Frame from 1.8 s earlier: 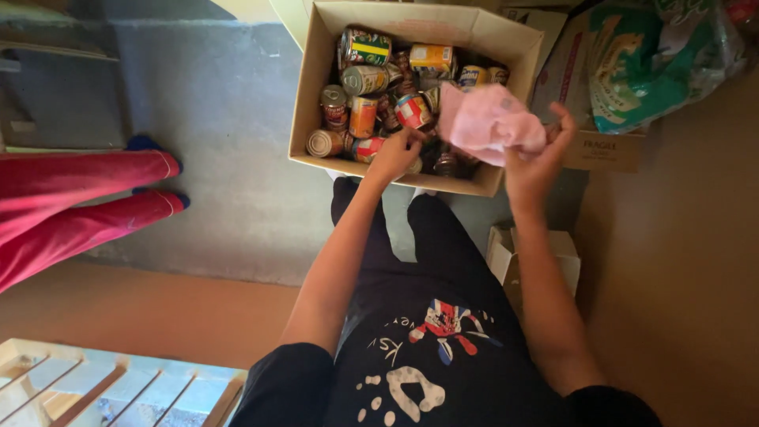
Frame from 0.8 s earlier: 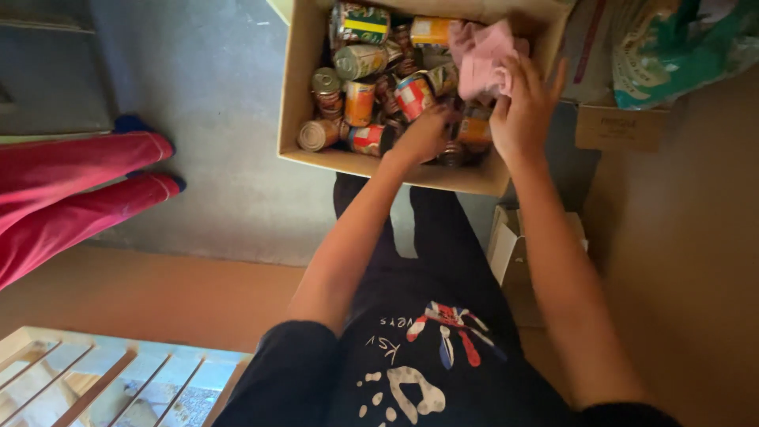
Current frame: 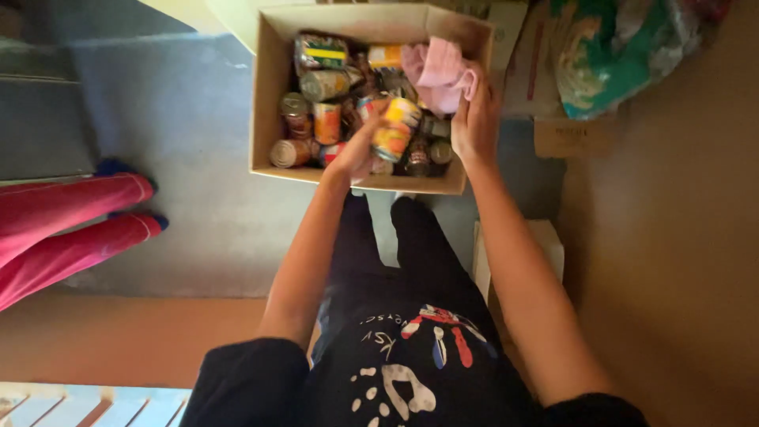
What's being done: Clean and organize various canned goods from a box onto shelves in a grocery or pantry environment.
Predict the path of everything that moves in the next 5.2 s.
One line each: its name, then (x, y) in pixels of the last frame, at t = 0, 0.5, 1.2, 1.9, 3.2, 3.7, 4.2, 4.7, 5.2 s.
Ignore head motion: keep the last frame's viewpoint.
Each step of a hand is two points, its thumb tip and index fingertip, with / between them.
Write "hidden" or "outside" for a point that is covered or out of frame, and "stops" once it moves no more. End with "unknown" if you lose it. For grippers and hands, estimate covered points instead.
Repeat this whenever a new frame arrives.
pink cloth: (439, 75) (458, 58) (386, 139) (408, 134) (419, 118) (453, 138) (449, 165) (454, 104) (516, 186)
yellow Argentina can: (396, 128) (366, 124) (376, 120) (387, 116) (401, 172) (395, 168) (412, 147) (396, 152) (372, 142)
left hand: (395, 127)/(405, 115) (339, 100)/(380, 103) (372, 126)/(391, 113) (408, 148)/(409, 112) (414, 144)/(381, 91) (419, 182)/(362, 81) (391, 138)/(403, 101) (407, 143)/(386, 92) (349, 106)/(396, 103)
right hand: (465, 92)/(468, 73) (482, 87)/(488, 53) (401, 140)/(406, 93) (428, 129)/(433, 105) (440, 117)/(441, 108) (448, 137)/(409, 98) (401, 158)/(427, 130) (435, 111)/(433, 93) (471, 194)/(446, 164)

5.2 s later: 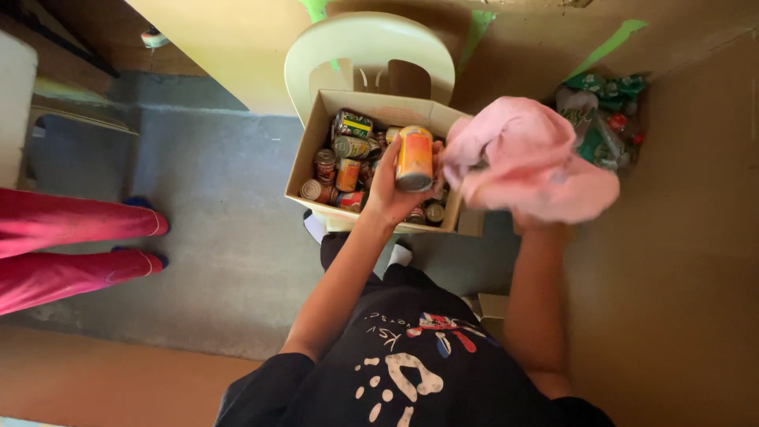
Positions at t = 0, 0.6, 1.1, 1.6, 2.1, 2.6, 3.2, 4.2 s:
pink cloth: (528, 160) (468, 187) (462, 199) (494, 183) (479, 174) (483, 204) (496, 192) (478, 193)
yellow Argentina can: (414, 158) (424, 167) (439, 165) (445, 160) (446, 175) (455, 171) (452, 157) (468, 152)
left hand: (397, 136)/(432, 139) (411, 149)/(433, 146) (442, 153)/(457, 154) (433, 147)/(448, 137) (461, 180)/(415, 127) (435, 151)/(451, 147) (438, 148)/(452, 136) (476, 181)/(474, 121)
right hand: (498, 160)/(479, 149) (475, 174)/(459, 165) (509, 235)/(496, 224) (520, 244)/(506, 233) (521, 243)/(508, 233) (543, 249)/(529, 237) (482, 174)/(470, 162) (477, 173)/(460, 167)

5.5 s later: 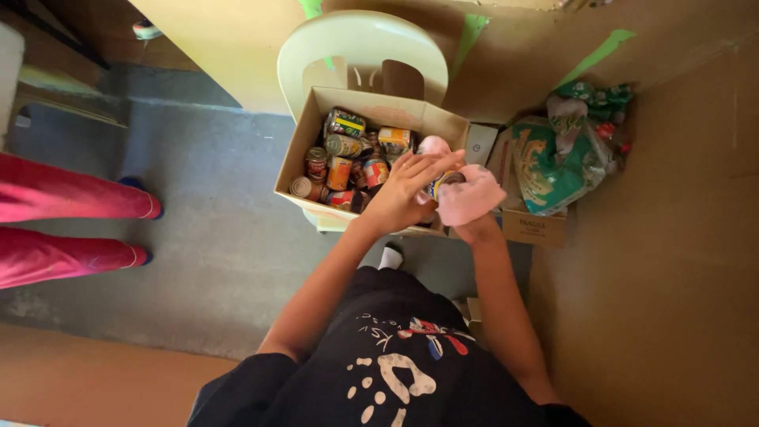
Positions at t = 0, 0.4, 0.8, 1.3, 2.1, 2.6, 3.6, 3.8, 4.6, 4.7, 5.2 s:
pink cloth: (468, 193) (458, 177) (442, 175) (403, 177) stops
yellow Argentina can: (441, 187) (419, 174) (383, 163) (374, 117) outside outside outside outside outside stops
left hand: (432, 209)/(457, 153) (435, 202)/(429, 142) (383, 153)/(366, 127) (365, 106)/(380, 76) outside outside outside outside outside outside outside
right hand: (435, 194)/(444, 179) (421, 199)/(441, 165) (432, 174)/(437, 160) (404, 132)/(409, 90) outside outside outside outside outside outside outside

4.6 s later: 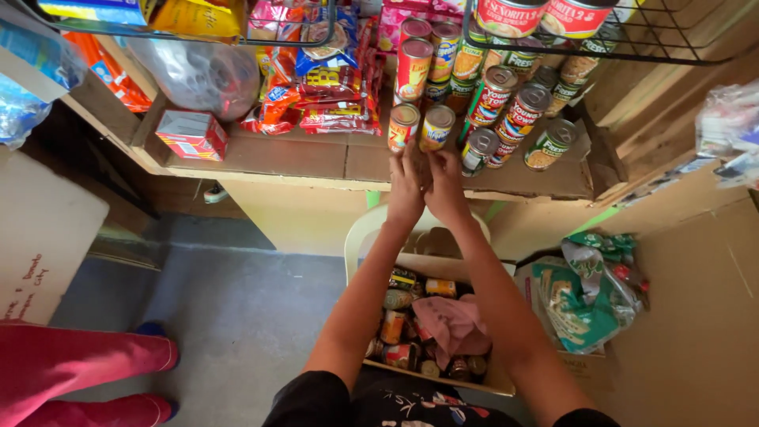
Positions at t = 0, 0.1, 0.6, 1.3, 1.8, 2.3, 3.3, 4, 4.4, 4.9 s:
pink cloth: (451, 325) (451, 325) (451, 325) (460, 316) (467, 311) (466, 317) (474, 317) (474, 317) (505, 303) (438, 264)
yellow Argentina can: (393, 326) (393, 326) (393, 326) (393, 326) (393, 326) (393, 326) (412, 319) (415, 311) (433, 294) (434, 289)
pale green-label can: (398, 300) (398, 300) (398, 300) (398, 300) (406, 289) (408, 293) (451, 288) (451, 288) (451, 288) hidden
left hand: (427, 180)/(409, 139) (420, 175)/(412, 143) (428, 181)/(429, 160) (427, 345)/(438, 322) (401, 304)/(394, 290) (412, 302)/(383, 271) (413, 334)/(411, 301) (413, 318)/(415, 305) (421, 291)/(432, 276) (429, 270)/(441, 262)
right hand: (429, 181)/(427, 148) (426, 171)/(425, 138) (429, 169)/(420, 141) (461, 346)/(449, 336) (460, 335)/(457, 318) (458, 343)/(455, 328) (458, 334)/(463, 321) (453, 337)/(455, 332) (526, 302)/(523, 298) (430, 307)/(445, 268)

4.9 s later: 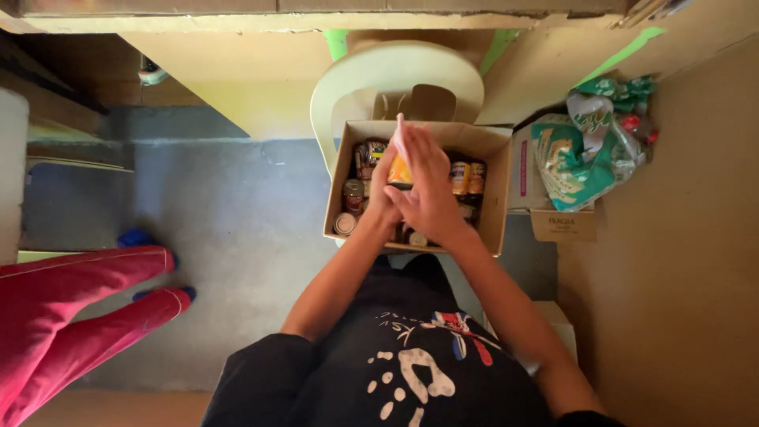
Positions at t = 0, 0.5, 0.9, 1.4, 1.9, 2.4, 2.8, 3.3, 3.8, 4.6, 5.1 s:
pink cloth: (403, 140) (493, 158) (392, 172) (435, 151) (465, 152) (462, 165) (436, 133) (439, 149) (452, 150) (394, 188) (408, 185)
yellow Argentina can: (401, 170) (412, 168) (424, 170) (438, 174) (451, 177) (439, 166) (420, 177) (429, 173) (420, 170) (390, 153) (408, 152)
left hand: (397, 150)/(412, 139) (393, 148)/(410, 126) (403, 157)/(422, 145) (433, 171)/(424, 135) (440, 178)/(453, 148) (450, 188)/(428, 142) (426, 184)/(427, 155) (428, 191)/(422, 153) (406, 161)/(421, 139) (365, 150)/(393, 132) (391, 136)/(433, 146)
right hand: (390, 189)/(406, 141) (540, 131)/(531, 109) (426, 175)/(413, 144) (468, 147)/(430, 141) (470, 146)/(451, 141) (470, 147)/(457, 145) (446, 150)/(432, 144) (460, 141)/(432, 136) (467, 145)/(426, 141) (415, 205)/(411, 176) (412, 178)/(432, 131)

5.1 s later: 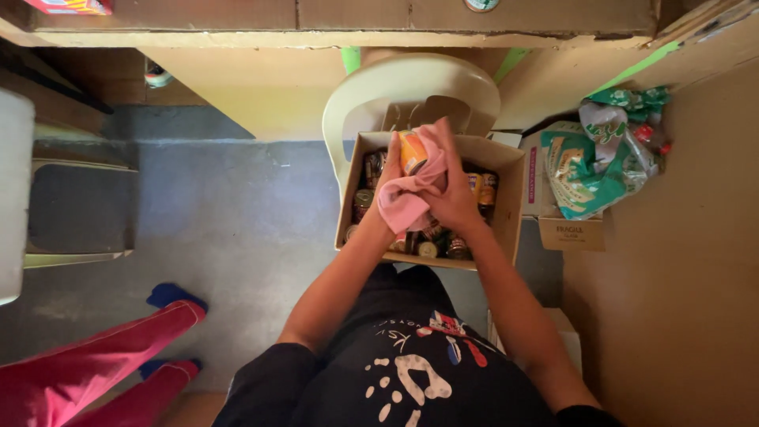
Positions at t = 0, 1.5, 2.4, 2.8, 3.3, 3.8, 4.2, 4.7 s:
pink cloth: (413, 187) (387, 184) (436, 178) stops
yellow Argentina can: (412, 153) (389, 156) (379, 149) outside outside outside outside outside
left hand: (394, 136)/(437, 147) (377, 159)/(410, 159) (364, 139)/(365, 105) (425, 47)/outside outside outside outside outside
right hand: (415, 179)/(437, 131) (392, 207)/(389, 164) (447, 195)/(439, 168) (411, 15)/outside outside outside outside outside

